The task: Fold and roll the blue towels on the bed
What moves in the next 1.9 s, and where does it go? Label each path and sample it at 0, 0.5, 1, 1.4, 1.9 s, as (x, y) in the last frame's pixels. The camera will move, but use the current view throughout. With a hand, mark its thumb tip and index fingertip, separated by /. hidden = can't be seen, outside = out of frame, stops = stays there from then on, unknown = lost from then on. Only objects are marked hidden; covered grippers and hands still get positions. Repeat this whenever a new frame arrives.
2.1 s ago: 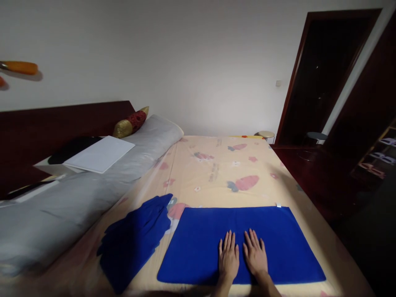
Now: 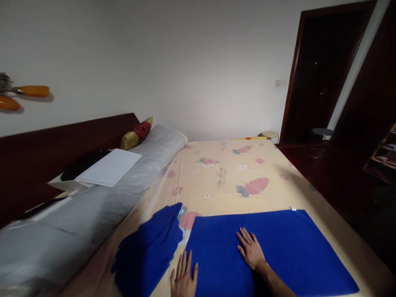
left hand: (195, 266)/(190, 252) (194, 265)/(190, 251) (200, 250)/(195, 239) (265, 230)/(262, 216) (202, 224)/(197, 216)
right hand: (238, 246)/(237, 233) (284, 226)/(284, 215) (292, 225)/(294, 214) stops

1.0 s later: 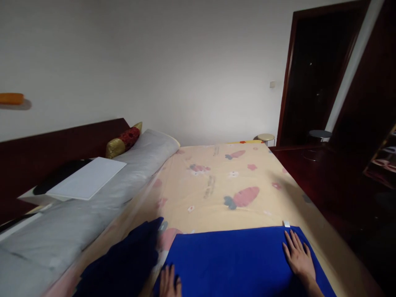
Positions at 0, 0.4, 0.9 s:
left hand: (176, 279)/(172, 265) (252, 254)/(249, 236) (182, 245)/(178, 235)

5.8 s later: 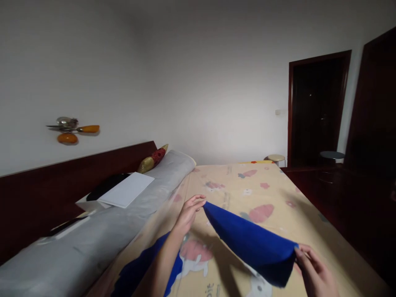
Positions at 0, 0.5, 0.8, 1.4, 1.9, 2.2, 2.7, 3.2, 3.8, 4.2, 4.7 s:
blue towel with white tag: (255, 244) (241, 268) (241, 270) (247, 255) (252, 290) (251, 281) stops
left hand: (206, 202)/(205, 199) (195, 224)/(195, 216) (203, 218)/(201, 216) (212, 283)/(210, 283) outside outside/(253, 287) outside/(249, 290) outside/(229, 295) outside/(251, 288) outside/(251, 289) outside/(231, 293)

